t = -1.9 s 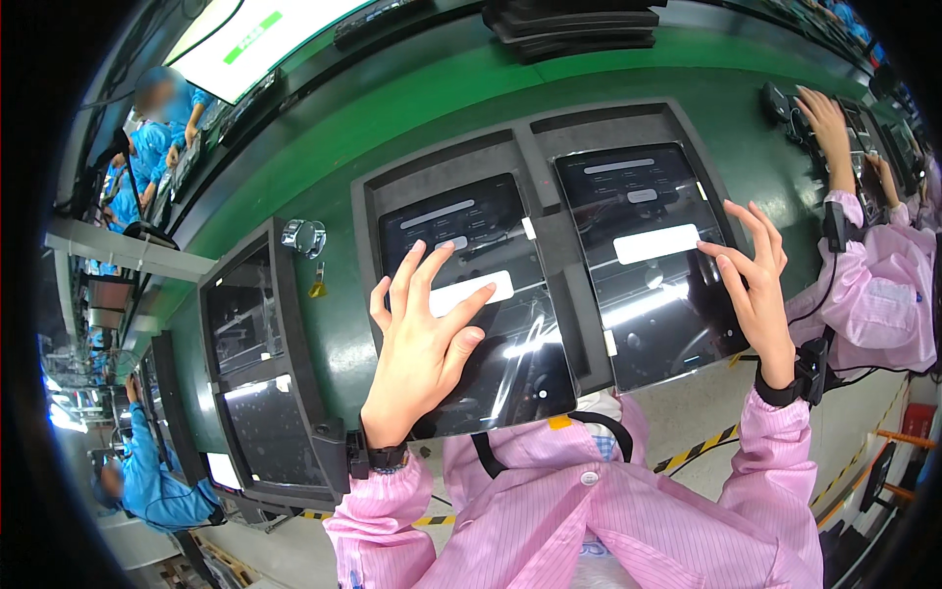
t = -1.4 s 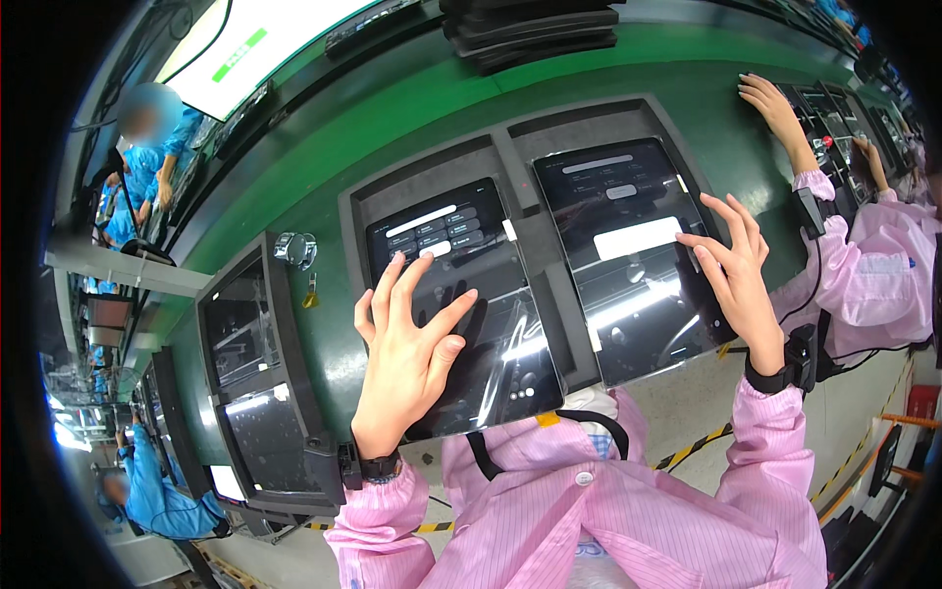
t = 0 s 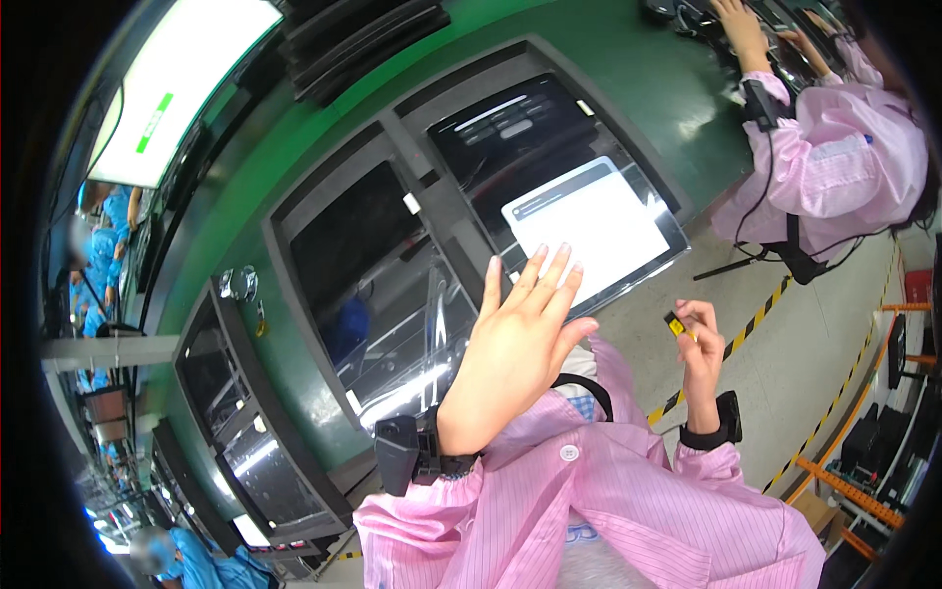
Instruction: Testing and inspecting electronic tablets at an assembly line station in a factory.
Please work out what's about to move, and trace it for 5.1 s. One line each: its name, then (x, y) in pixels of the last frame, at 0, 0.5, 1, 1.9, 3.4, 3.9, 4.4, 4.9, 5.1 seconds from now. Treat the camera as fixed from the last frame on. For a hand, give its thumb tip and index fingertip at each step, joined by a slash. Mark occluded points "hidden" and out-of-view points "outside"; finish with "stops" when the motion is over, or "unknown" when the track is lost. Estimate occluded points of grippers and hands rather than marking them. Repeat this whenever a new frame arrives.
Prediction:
black foam tray: (446, 221) (446, 221) (446, 221) (446, 221) (534, 112) (530, 80) (510, 42) (471, 32) (475, 33)
black tablet: (375, 294) (375, 294) (383, 288) (379, 256) (471, 154) (467, 112) (447, 70) (416, 57) (418, 53)
black tablet: (556, 191) (556, 191) (556, 191) (552, 171) (591, 74) (582, 47) (558, 15) (514, 1) outside
test card with yellow tab: (676, 324) (622, 373) (554, 425) (708, 223) (701, 182) (670, 126) (601, 56) (561, 9) (571, 12)
test card with yellow tab: hidden (496, 380) (518, 411) (700, 189) (684, 154) (647, 107) hidden hidden hidden
left hand: (584, 323)/(575, 267) (449, 373)/(434, 320) (488, 385)/(440, 318) (608, 293)/(605, 230) (415, 190)/(405, 189) (425, 120)/(416, 132) (392, 64)/(393, 81) (358, 59)/(346, 70) (336, 50)/(329, 44)
right hand: (683, 327)/(681, 343) (506, 397)/(502, 377) (537, 419)/(545, 437) (697, 197)/(678, 211) (686, 162)/(669, 157) (648, 118)/(635, 140) (580, 50)/(569, 67) (555, 2)/(547, 21) (562, 2)/(551, 17)

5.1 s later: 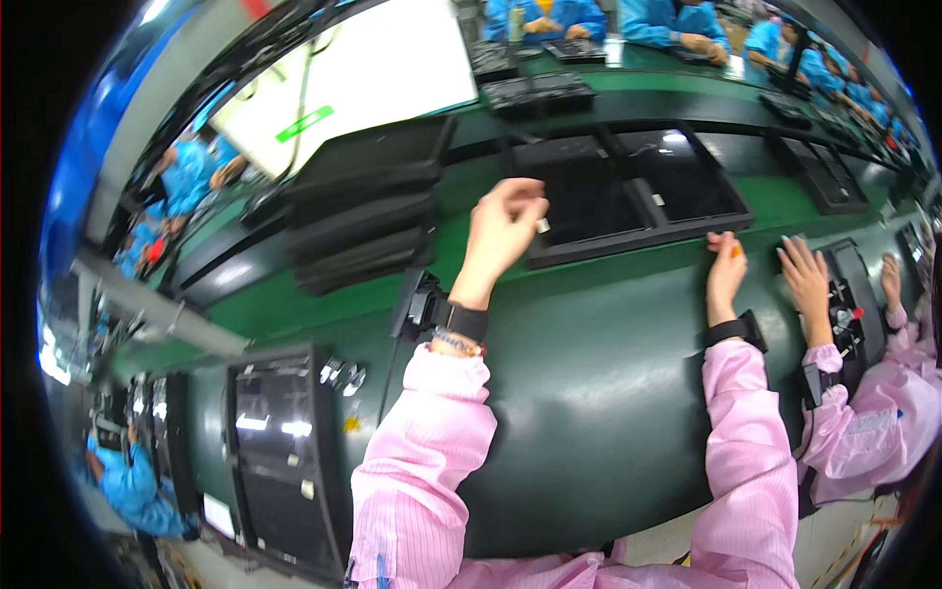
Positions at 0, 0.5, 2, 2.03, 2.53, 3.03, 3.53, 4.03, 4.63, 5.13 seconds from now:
black foam tray: (630, 188) (607, 157) stops
black tablet: (574, 187) (557, 165) stops
black tablet: (680, 174) (650, 155) stops
black foam tray with two dark tablets: (280, 464) (280, 464) (292, 456) (289, 455) (295, 470) (273, 513) (512, 503) (576, 460) (580, 436) (587, 435)
shiny round metal piece: (343, 377) (343, 377) (343, 377) (343, 377) (343, 377) (343, 377) (343, 377) (343, 377) (324, 361) (254, 386)
test card with yellow tab: (734, 250) (718, 275) (291, 325) (285, 319) (289, 320) (248, 329) (771, 506) (768, 477) (771, 427) (775, 431)
left hand: (538, 207)/(531, 189) (317, 392)/(325, 359) (301, 554)/(307, 552) (302, 550)/(311, 548) (281, 574)/(285, 558) outside (335, 509)/(345, 481) (408, 458)/(401, 434) (328, 357)/(315, 336) (262, 384)/(242, 364)
right hand: (730, 232)/(714, 237) (707, 266)/(691, 270) (294, 345)/(315, 354) (288, 332)/(309, 340) (289, 327)/(306, 334) (251, 344)/(284, 359) (768, 510)/(746, 524) (772, 460)/(751, 465) (770, 430)/(752, 432) (772, 434)/(756, 435)

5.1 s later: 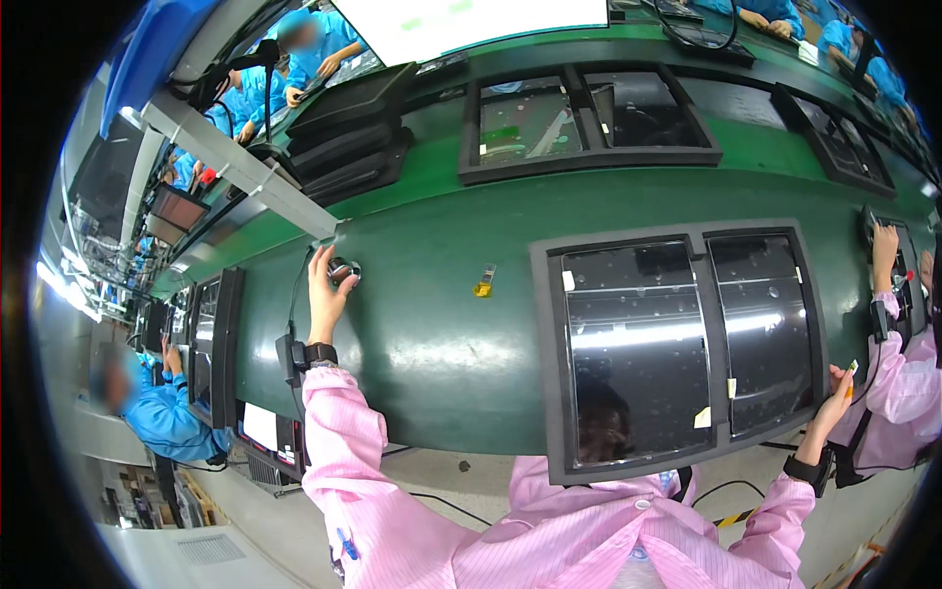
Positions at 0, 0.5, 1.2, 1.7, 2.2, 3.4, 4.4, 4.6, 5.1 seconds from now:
black foam tray: (839, 140) (839, 140) (839, 140) (839, 140) (839, 140) (839, 136) (773, 255) (777, 274) (711, 339)
tablet with green test menu: (821, 131) (821, 131) (821, 131) (821, 131) (821, 131) (817, 124) (702, 244) (702, 264) (583, 338)
tablet with green test menu: (857, 150) (857, 150) (857, 150) (857, 150) (857, 150) (854, 142) (807, 250) (817, 264) (783, 334)
shiny round metal piece: (343, 272) (357, 251) (376, 238) stops
test card with yellow tab: (852, 370) (854, 372) (857, 375) (856, 379) (850, 374) (840, 345) (870, 313) (888, 331) (871, 420)
test card with yellow tab: hidden hidden hidden hidden hidden hidden (860, 338) (874, 356) (847, 448)
left hand: (352, 272)/(333, 247) (367, 253)/(340, 232) (372, 253)/(354, 218) (376, 250)/(355, 215) (458, 288)/(453, 258) (802, 133)/(792, 143) (605, 306)/(608, 304) (574, 332)/(585, 325) (417, 456)/(434, 405)

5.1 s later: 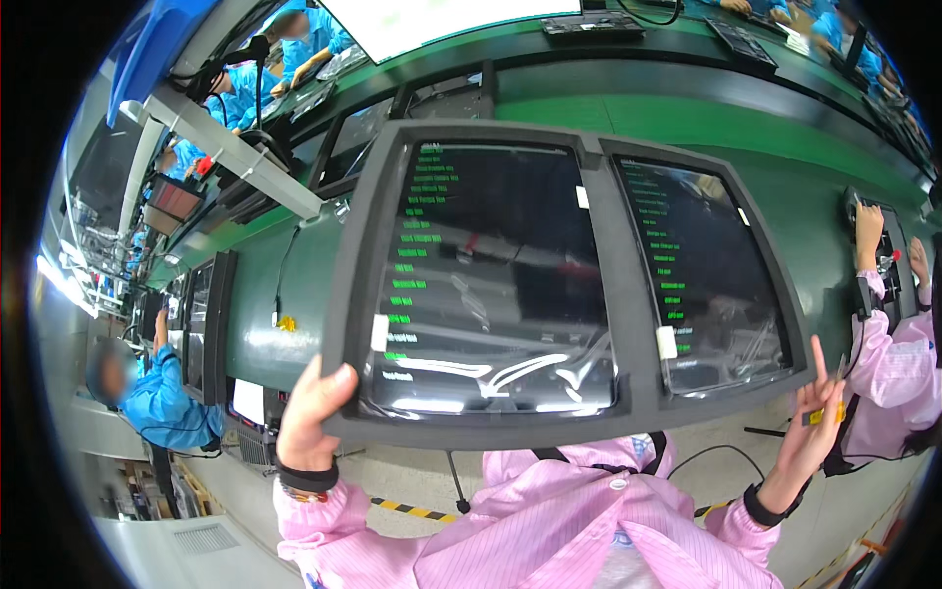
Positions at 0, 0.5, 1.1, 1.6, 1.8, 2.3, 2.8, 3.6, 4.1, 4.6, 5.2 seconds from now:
black foam tray: (621, 280) (609, 302) (587, 300) stops
tablet with green test menu: (489, 277) (513, 314) (509, 305) (509, 293) (512, 297) (507, 334) (504, 323) stops
tablet with green test menu: (706, 277) (689, 293) (681, 295) (681, 295) (681, 295) (681, 295) (681, 295) (682, 294) (678, 320) (687, 339) (687, 339)
test card with yellow tab: (840, 386) (804, 397) (819, 366) (812, 346) (807, 357) (815, 381) (807, 366) (814, 404) (782, 455) (758, 443) (756, 442)
test card with yellow tab: (814, 417) (783, 423) hidden hidden hidden hidden hidden hidden hidden hidden hidden
left hand: (341, 372)/(367, 340) (301, 424)/(331, 414) (571, 395)/(603, 339) (604, 386)/(577, 357) (596, 377)/(559, 358) (584, 399)/(577, 382) (641, 326)/(617, 279) (633, 245)/(652, 264) (601, 260)/(626, 271) (601, 342)/(617, 315) (579, 392)/(630, 366)
right hand: (847, 381)/(827, 399) (810, 391)/(791, 407) (822, 369)/(797, 372) (809, 366)/(781, 375) (800, 375)/(772, 384) (806, 397)/(779, 406) (800, 378)/(773, 364) (803, 411)/(768, 419) (772, 461)/(742, 465) (745, 451)/(719, 471) (745, 447)/(720, 470)

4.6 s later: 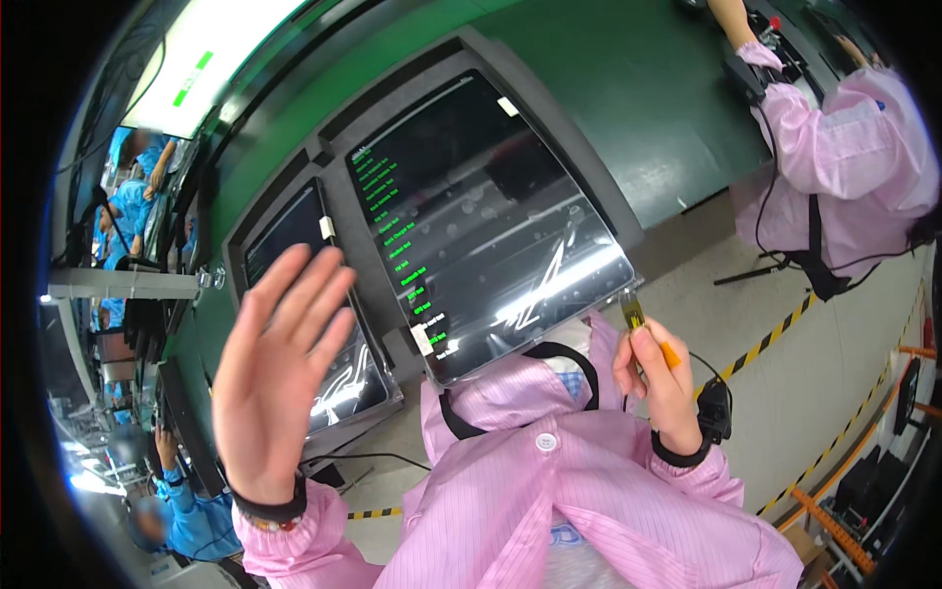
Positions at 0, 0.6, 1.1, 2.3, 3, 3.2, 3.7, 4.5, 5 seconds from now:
test card with yellow tab: (633, 312) (618, 314) (617, 311) (616, 297) (611, 306) stops
test card with yellow tab: hidden hidden hidden hidden (653, 347) (568, 436) (379, 457) (370, 427) (362, 416)
left hand: (243, 294)/(306, 252) (236, 349)/(288, 300) (245, 369)/(296, 327) (586, 305)/(599, 263) (557, 315)/(518, 239) (487, 428)/(453, 378) (424, 461)/(402, 439) (389, 522)/(381, 489) (395, 487)/(374, 459)
right hand: (640, 326)/(619, 364) (631, 322)/(616, 364) (631, 310)/(616, 354) (626, 277)/(616, 282) (682, 319)/(651, 329) (604, 394)/(597, 381) (435, 452)/(434, 435) (423, 427)/(436, 425) (414, 419)/(425, 413)

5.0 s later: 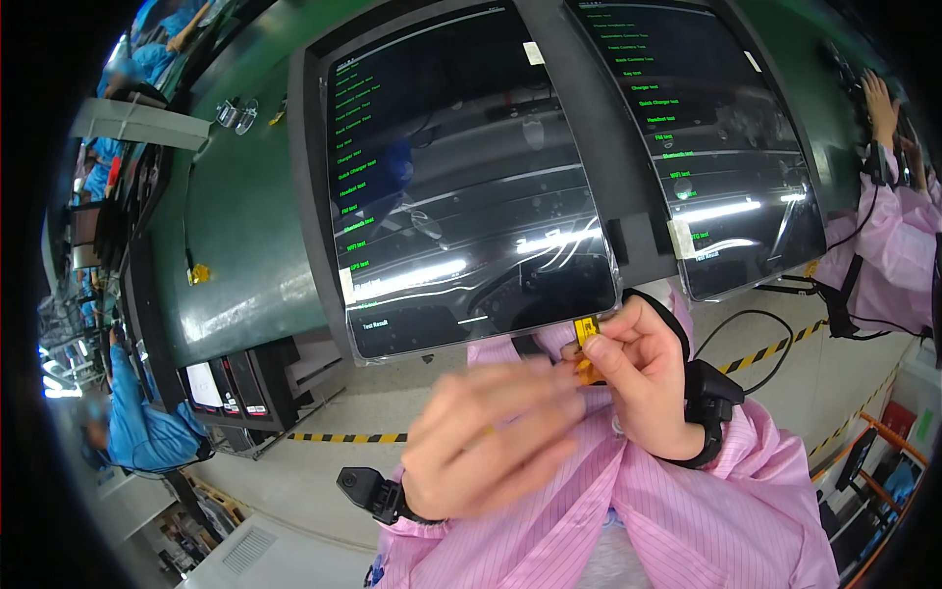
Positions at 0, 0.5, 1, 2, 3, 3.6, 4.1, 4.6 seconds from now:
black foam tray: (611, 147) (611, 147) (611, 147) (611, 147) (611, 147) (586, 99) (577, 113) (577, 125)
tablet with green test menu: (464, 184) (464, 184) (464, 184) (464, 184) (464, 184) (444, 146) (446, 157) (444, 155)
left hand: (575, 442)/(572, 400) (557, 335)/(560, 298) (545, 333)/(562, 298) (563, 332)/(539, 268) (279, 368)/(310, 280) (251, 236)/(282, 178) (259, 218)/(283, 167) (278, 72)/(315, 51)
right hand: (591, 343)/(604, 337) (621, 319)/(598, 311) (605, 322)/(593, 314) (608, 368)/(593, 358) (766, 254)/(748, 216) (839, 171)/(806, 130) (821, 130)/(790, 87) (725, 28)/(691, 3)

